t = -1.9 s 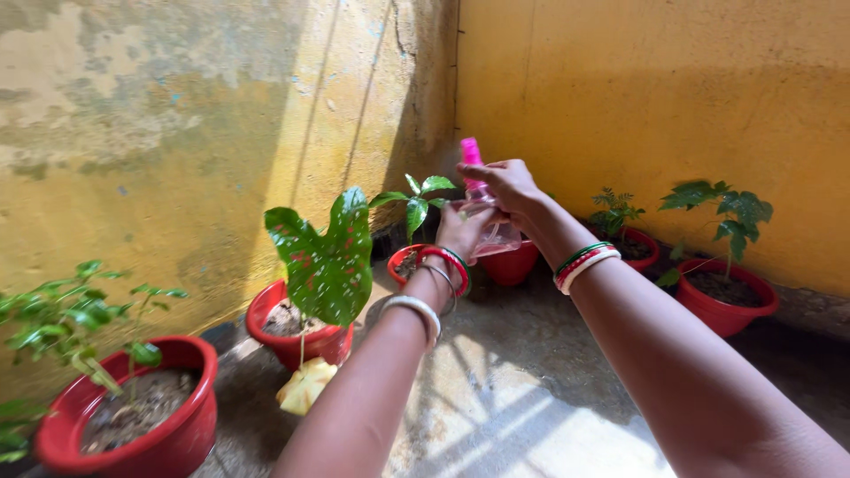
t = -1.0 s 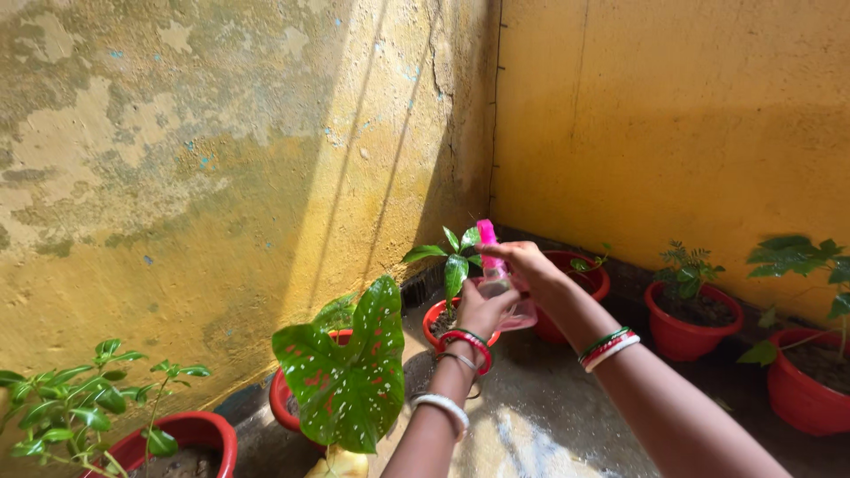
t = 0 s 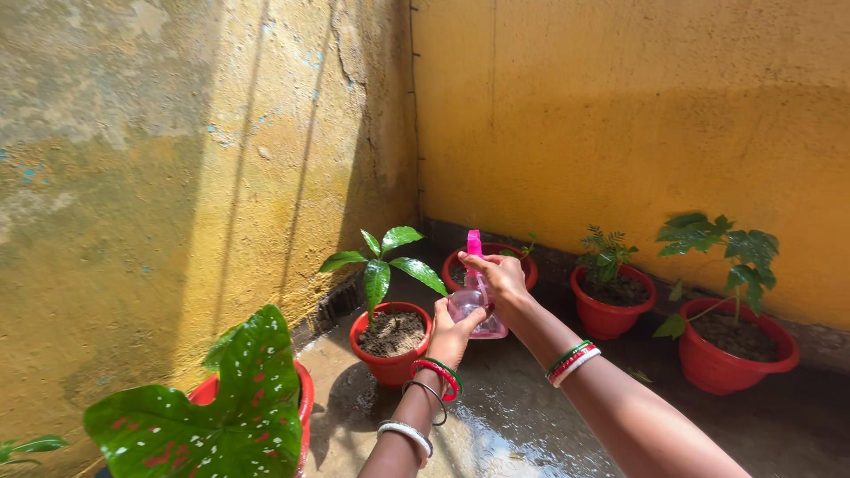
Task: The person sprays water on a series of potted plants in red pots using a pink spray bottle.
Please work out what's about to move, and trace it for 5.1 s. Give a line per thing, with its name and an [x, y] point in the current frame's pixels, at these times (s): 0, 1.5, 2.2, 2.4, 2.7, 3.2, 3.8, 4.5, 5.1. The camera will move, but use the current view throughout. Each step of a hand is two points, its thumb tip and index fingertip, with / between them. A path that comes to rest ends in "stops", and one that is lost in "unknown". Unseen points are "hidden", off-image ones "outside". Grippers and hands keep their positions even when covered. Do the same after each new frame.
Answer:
clear spray bottle with pink nozzle: [477, 295] [494, 285] [492, 293] [492, 291] [492, 293] [488, 301] [551, 305] [597, 306] [653, 297]
left hand: [483, 308]/[459, 295] [503, 297]/[476, 285] [502, 308]/[475, 289] [502, 311]/[474, 290] [503, 310]/[474, 292] [499, 320]/[469, 301] [551, 328]/[524, 293] [602, 326]/[567, 294] [656, 319]/[618, 284]
right hand: [461, 255]/[469, 264] [483, 245]/[487, 259] [481, 253]/[485, 261] [481, 255]/[485, 256] [480, 258]/[487, 262] [476, 266]/[482, 268] [545, 264]/[557, 273] [593, 266]/[603, 277] [653, 257]/[673, 266]

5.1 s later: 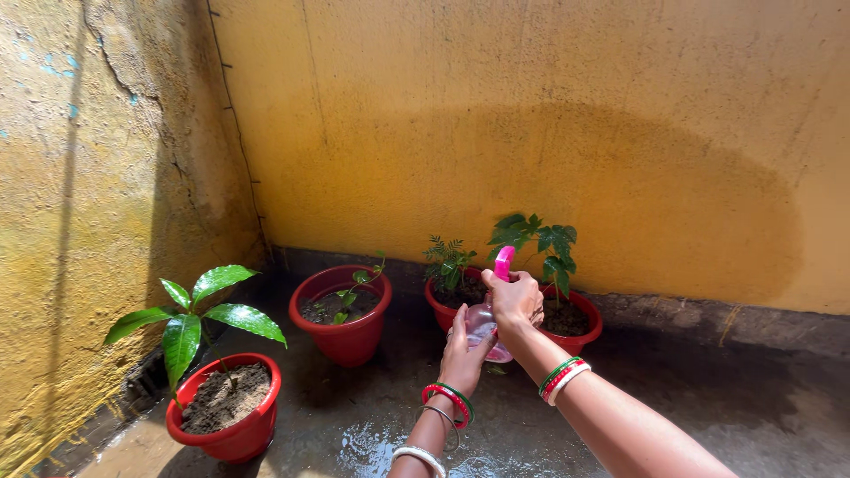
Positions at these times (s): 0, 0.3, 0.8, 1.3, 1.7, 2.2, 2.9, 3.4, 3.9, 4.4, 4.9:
clear spray bottle with pink nozzle: [491, 312] [501, 317] [489, 323] [430, 348] [369, 359] [255, 402] [220, 410] [218, 439] [218, 446] [231, 451] [240, 454]
left hand: [496, 334]/[461, 304] [504, 336]/[473, 305] [487, 342]/[457, 311] [433, 370]/[398, 342] [366, 393]/[337, 355] [251, 445]/[228, 401] [239, 446]/[189, 401] [239, 469]/[203, 449] [248, 469]/[194, 443] [256, 477]/[212, 460] outside/[223, 464]
right hand: [484, 274]/[504, 278] [499, 275]/[521, 282] [487, 280]/[512, 288] [417, 305]/[440, 304] [354, 313]/[378, 314] [235, 352]/[268, 345] [195, 361]/[219, 352] [165, 396]/[185, 403] [163, 397]/[186, 396] [185, 397]/[206, 402] [188, 401]/[212, 405]

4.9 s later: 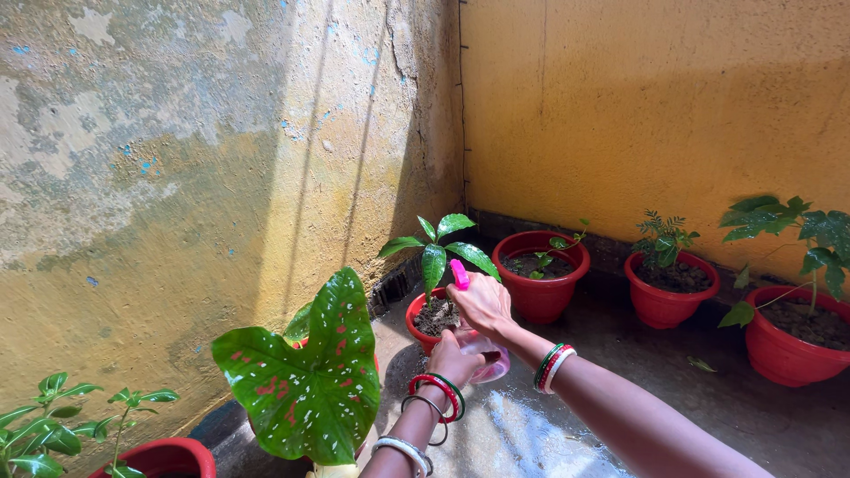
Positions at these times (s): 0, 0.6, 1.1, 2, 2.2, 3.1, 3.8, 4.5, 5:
clear spray bottle with pink nozzle: [477, 337] [467, 367] [428, 376] [449, 373] [458, 378] [255, 421] outside outside outside
left hand: [484, 361]/[457, 344] [512, 390]/[449, 371] [468, 386]/[406, 382] [491, 380]/[414, 374] [505, 380]/[426, 373] [320, 434]/[196, 441] outside/[92, 465] outside outside
right hand: [452, 288]/[462, 297] [426, 361]/[425, 346] [387, 363]/[390, 351] [411, 357]/[407, 338] [420, 366]/[420, 348] [161, 371]/[192, 354] outside/[56, 458] outside outside

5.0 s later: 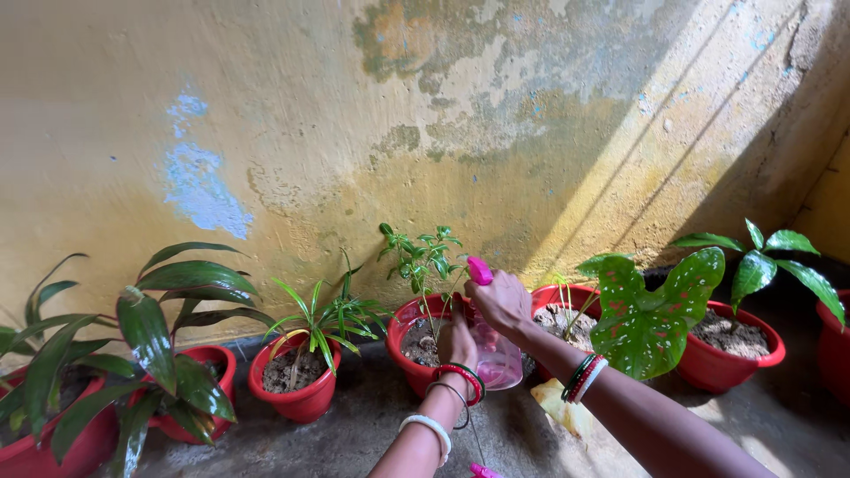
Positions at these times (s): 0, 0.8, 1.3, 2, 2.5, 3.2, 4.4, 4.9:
clear spray bottle with pink nozzle: [489, 339] [528, 346] [481, 338] [474, 340] [451, 346] [410, 375] [408, 340] [417, 348]
left hand: [452, 297]/[487, 320] [489, 302]/[513, 330] [444, 296]/[473, 323] [435, 308]/[465, 326] [414, 319]/[431, 324] [366, 346]/[395, 362] [366, 314]/[393, 326] [373, 323]/[397, 326]
right hand: [470, 288]/[482, 299] [498, 292]/[509, 307] [451, 283]/[483, 299] [437, 291]/[459, 303] [409, 307]/[438, 316] [369, 330]/[402, 337] [365, 294]/[388, 306] [366, 311]/[400, 316]

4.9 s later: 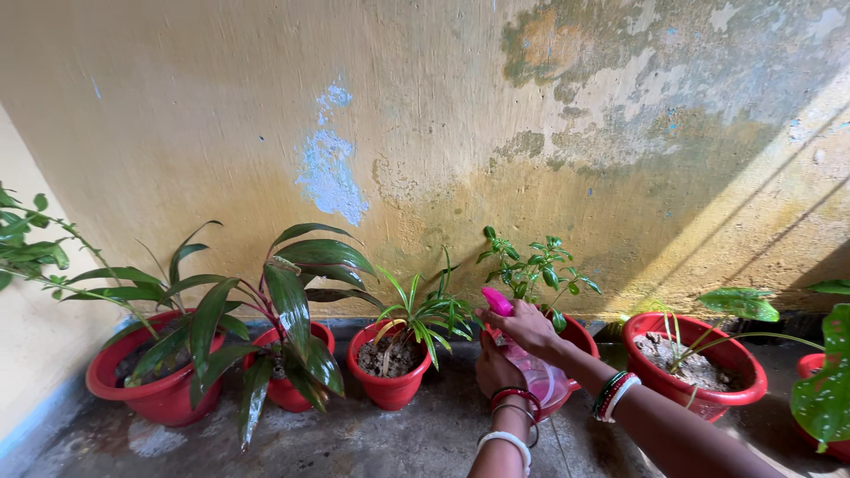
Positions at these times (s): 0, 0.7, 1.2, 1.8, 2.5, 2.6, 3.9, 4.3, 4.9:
clear spray bottle with pink nozzle: [525, 361] [399, 364] [389, 366] [363, 372] [355, 359] [353, 360] [287, 332] [248, 340] [204, 342]
left hand: [483, 329]/[500, 336] [358, 329]/[368, 350] [342, 338]/[360, 352] [317, 348]/[331, 355] [309, 339]/[321, 336] [316, 337]/[326, 337] [227, 315]/[263, 325] [179, 334]/[224, 336] [141, 333]/[164, 332]
right hand: [479, 315]/[506, 326] [365, 333]/[370, 314] [353, 331]/[360, 334] [327, 334]/[354, 343] [316, 315]/[343, 317] [314, 319]/[342, 329] [233, 308]/[256, 297] [188, 318]/[213, 314] [145, 312]/[162, 298]

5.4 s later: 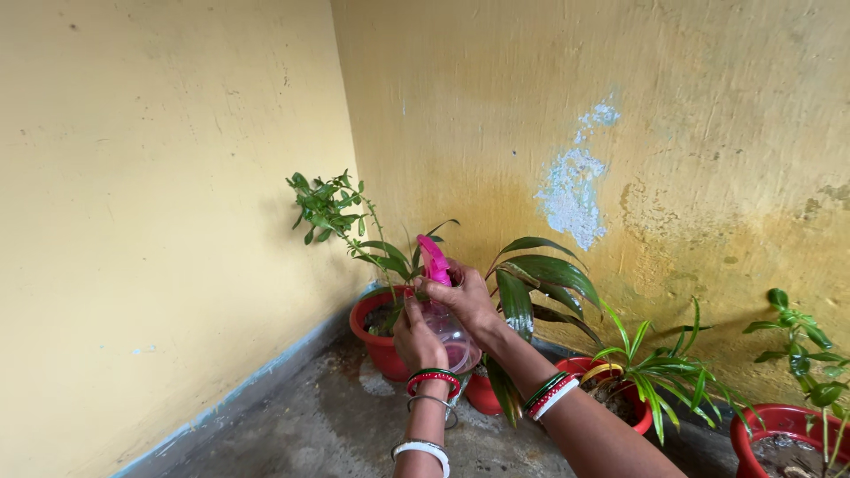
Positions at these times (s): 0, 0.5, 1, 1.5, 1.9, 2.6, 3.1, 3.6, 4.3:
clear spray bottle with pink nozzle: [446, 320] [463, 322] [479, 331] [503, 333] [539, 338] [667, 401] [697, 416] [729, 446] [756, 477]
left hand: [409, 295]/[418, 294] [422, 297]/[432, 300] [434, 303]/[448, 311] [460, 304]/[473, 311] [493, 304]/[508, 317] [622, 361]/[630, 358] [646, 364]/[664, 370] [679, 391]/[697, 397] [703, 416]/[722, 427]
right hand: [419, 284]/[424, 272] [437, 285]/[443, 277] [451, 288]/[463, 284] [473, 289]/[480, 287] [510, 294]/[513, 284] [633, 347]/[633, 341] [666, 354]/[660, 347] [704, 382]/[701, 373] [733, 408]/[725, 400]

